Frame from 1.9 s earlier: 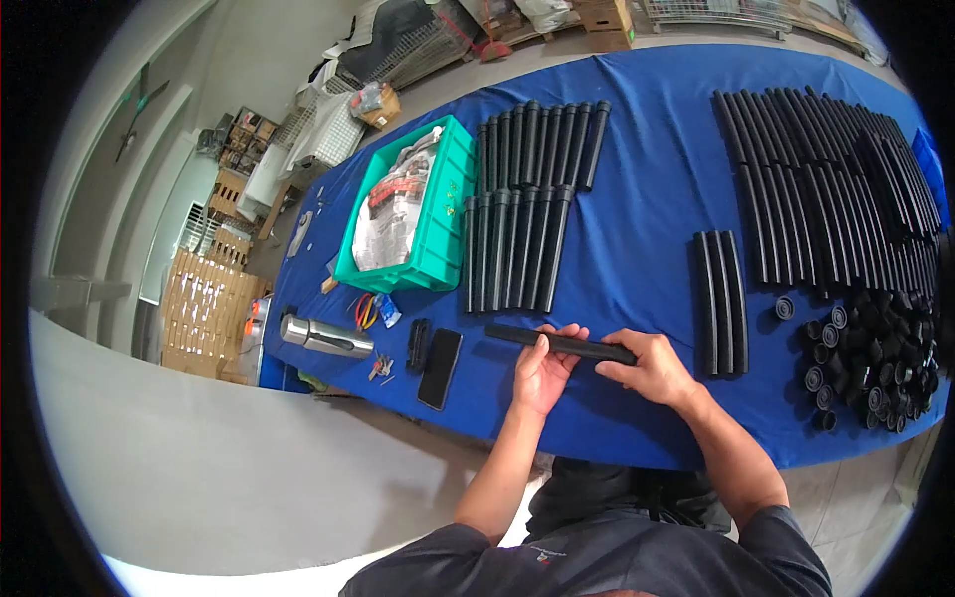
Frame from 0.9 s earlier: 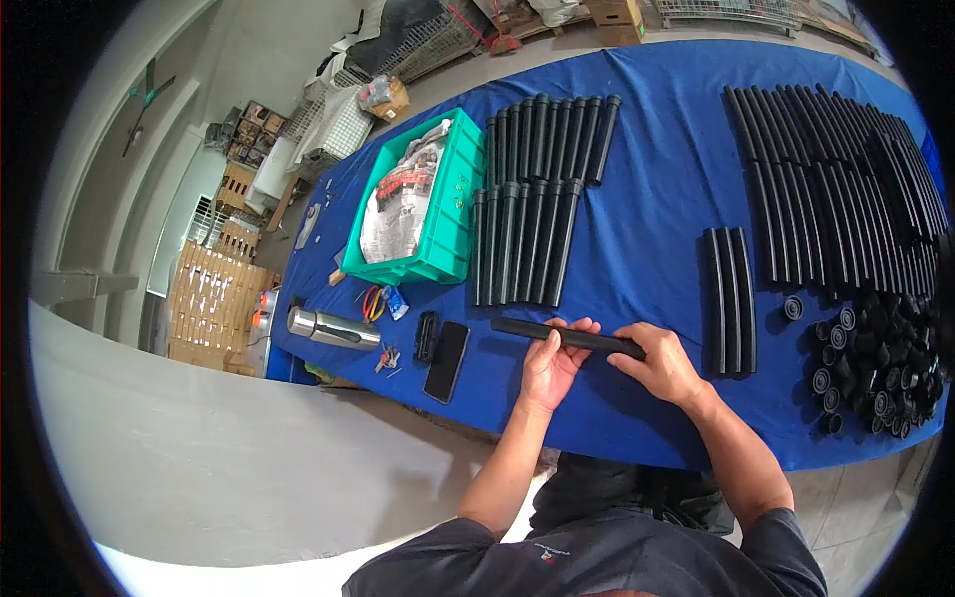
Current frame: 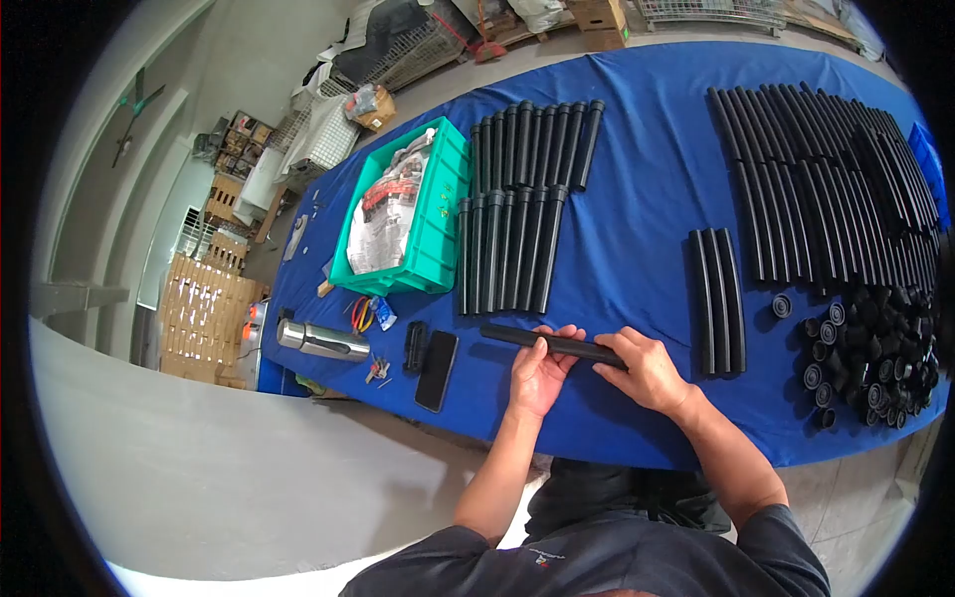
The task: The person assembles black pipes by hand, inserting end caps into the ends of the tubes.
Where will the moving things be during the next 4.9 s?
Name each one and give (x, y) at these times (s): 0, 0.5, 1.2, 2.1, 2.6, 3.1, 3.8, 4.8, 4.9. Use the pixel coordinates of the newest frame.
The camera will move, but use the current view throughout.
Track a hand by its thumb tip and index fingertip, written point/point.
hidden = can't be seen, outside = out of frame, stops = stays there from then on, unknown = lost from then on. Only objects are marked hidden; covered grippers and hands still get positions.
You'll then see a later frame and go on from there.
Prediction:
black pipe with end cap: (554, 343) (554, 343) (555, 343) (555, 344) (558, 345) (565, 366) (574, 259) (571, 251) (571, 251)
right hand: (601, 367)/(602, 344) (603, 367)/(606, 340) (603, 367)/(605, 343) (602, 368)/(604, 340) (605, 360)/(602, 343) (609, 363)/(602, 355) (598, 388)/(587, 363) (602, 389)/(598, 377) (604, 388)/(598, 381)

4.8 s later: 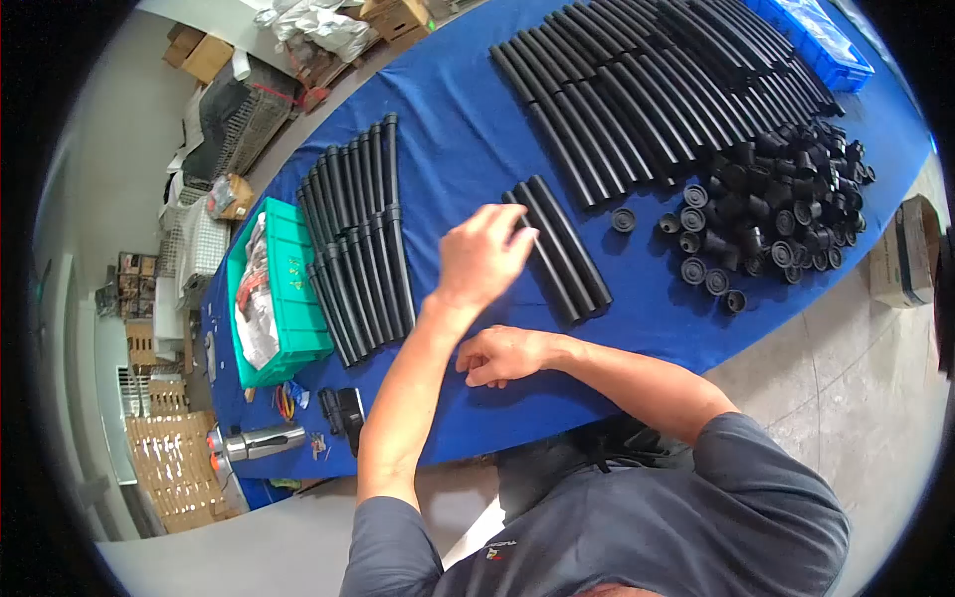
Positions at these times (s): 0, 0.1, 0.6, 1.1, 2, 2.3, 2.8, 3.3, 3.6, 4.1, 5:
black pipe: (545, 261) (545, 261) (545, 261) (545, 261) (445, 266) (442, 370) (463, 373) (450, 362) (383, 380) (442, 372) (378, 317)
black end cap: (622, 221) (622, 221) hidden hidden (445, 228) stops
left hand: (531, 231)/(519, 201) (597, 245)/(600, 207) (602, 229)/(606, 211) (472, 227)/(466, 193) (438, 252)/(432, 233) (419, 359)/(421, 356) (440, 377)/(441, 383) (448, 380)/(428, 357) (427, 381)/(408, 367) (422, 377)/(443, 386) (371, 316)/(402, 322)
right hand: (472, 383)/(470, 373) (470, 383)/(467, 377) (474, 381)/(469, 376) (474, 385)/(472, 375) (469, 384)/(467, 372) (462, 398)/(426, 348) (463, 394)/(446, 372) (458, 381)/(437, 354) (457, 391)/(433, 338) (468, 379)/(448, 355) (476, 351)/(464, 335)

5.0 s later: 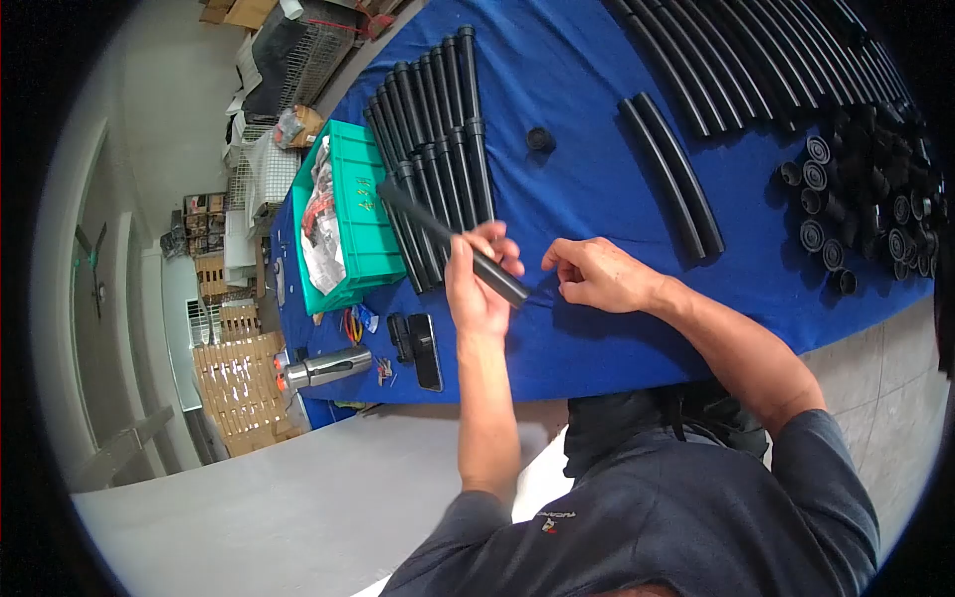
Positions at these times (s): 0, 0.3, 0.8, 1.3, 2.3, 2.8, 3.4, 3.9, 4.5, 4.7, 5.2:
black pipe: (455, 243) (499, 143) (526, 263) (485, 310) (484, 308) (497, 301) (500, 301) (500, 305) stops
black end cap: (540, 140) (540, 140) (574, 234) (561, 261) (567, 268) (569, 282) (565, 280) (560, 285) (562, 289) (563, 286) (564, 295)
left hand: (446, 243)/(483, 250) (507, 132)/(525, 134) (545, 275)/(568, 259) (488, 306)/(495, 287) (499, 300)/(505, 284) (481, 310)/(483, 292) (479, 308)/(482, 286) (481, 316)/(481, 294) stops
right hand: (566, 288)/(553, 268) (587, 215)/(579, 200) (558, 254)/(567, 218) (558, 286)/(540, 257) (552, 299)/(545, 272) (556, 305)/(552, 282) (555, 306)/(546, 279) (552, 310)/(551, 287) (545, 318)/(540, 286) (544, 313)/(544, 289) (542, 318)/(536, 286)

